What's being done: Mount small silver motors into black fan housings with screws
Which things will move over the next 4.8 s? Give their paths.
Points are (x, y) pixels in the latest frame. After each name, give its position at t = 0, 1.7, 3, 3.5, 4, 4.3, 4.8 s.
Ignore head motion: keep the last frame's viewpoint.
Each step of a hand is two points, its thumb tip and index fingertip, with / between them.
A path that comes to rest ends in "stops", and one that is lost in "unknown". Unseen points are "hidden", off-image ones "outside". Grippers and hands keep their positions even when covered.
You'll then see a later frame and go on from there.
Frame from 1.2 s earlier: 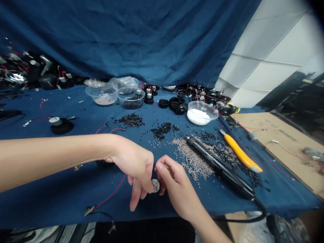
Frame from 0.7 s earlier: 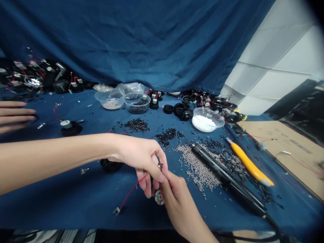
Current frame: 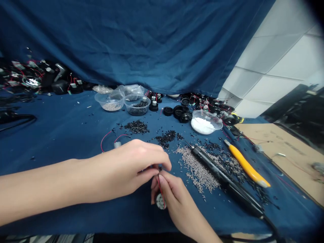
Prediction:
small silver motor with red and black wires: (161, 201) (158, 192) (155, 193) (155, 193) (156, 193) (154, 184) (155, 189)
left hand: (158, 170)/(166, 180) (158, 223)/(153, 228) unknown
right hand: (158, 175)/(154, 195) (155, 173)/(153, 184) (153, 165)/(148, 177) (152, 164)/(147, 178) (152, 169)/(148, 178) (152, 157)/(149, 175) (155, 155)/(150, 173)

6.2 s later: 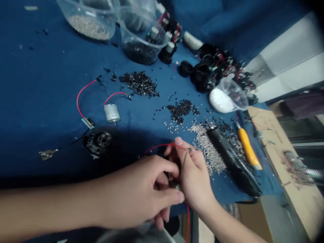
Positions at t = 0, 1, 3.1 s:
small silver motor with red and black wires: (177, 188) (205, 188) (165, 239)
round black fan housing: (101, 141) hidden (128, 202)
left hand: (184, 195)/(183, 197) (225, 188)/(205, 181) (121, 227)/(151, 184)
right hand: (176, 136)/(168, 156) (189, 202)/(199, 173) (157, 233)/(167, 242)

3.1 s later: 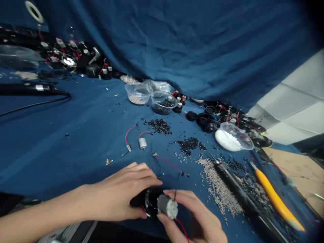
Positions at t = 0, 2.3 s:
small silver motor with red and black wires: (168, 206) (179, 207)
left hand: (142, 216)/(163, 189) (145, 208)/(159, 182)
right hand: (164, 210)/(168, 198) (181, 218)/(178, 200)

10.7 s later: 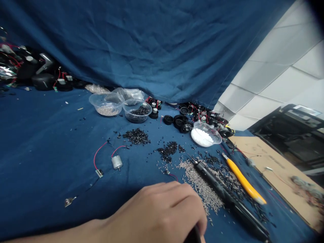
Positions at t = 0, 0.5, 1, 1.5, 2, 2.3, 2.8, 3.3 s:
small silver motor with red and black wires: hidden hidden hidden (170, 212) (164, 219) (163, 216) (164, 213) (163, 213)
round black fan housing: (193, 236) (180, 229) (168, 222) (168, 192) (163, 196) (163, 193) (166, 196) (164, 197)

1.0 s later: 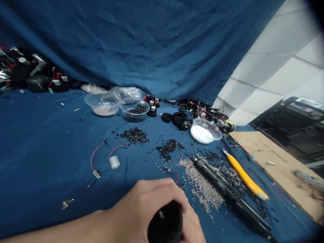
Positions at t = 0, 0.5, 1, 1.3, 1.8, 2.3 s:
small silver motor with red and black wires: hidden (167, 213) (162, 221) (160, 217) (161, 214) (160, 214)
round black fan housing: (166, 223) (165, 192) (160, 197) (160, 193) (163, 196) (162, 197)
left hand: outside/(195, 227) (188, 185)/(185, 193) (182, 185)/(170, 209) (181, 181)/(160, 205) (174, 172)/(163, 202) (165, 171)/(161, 198)
right hand: (169, 222)/(157, 208) (166, 218)/(171, 222) (162, 226)/(163, 176) (165, 221)/(165, 173) (167, 217)/(164, 172) (167, 215)/(162, 172)

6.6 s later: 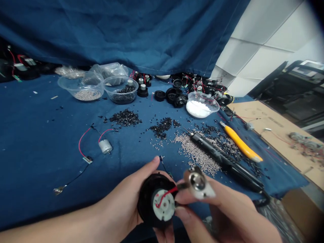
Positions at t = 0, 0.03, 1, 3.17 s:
small silver motor with red and black wires: (164, 205) (164, 203) (164, 191) (173, 190)
round black fan housing: (156, 200) (157, 200) (158, 202) (163, 200)
left hand: (157, 159)/(178, 193) (158, 159)/(178, 195) (156, 166)/(182, 215) (182, 213)/(188, 223)

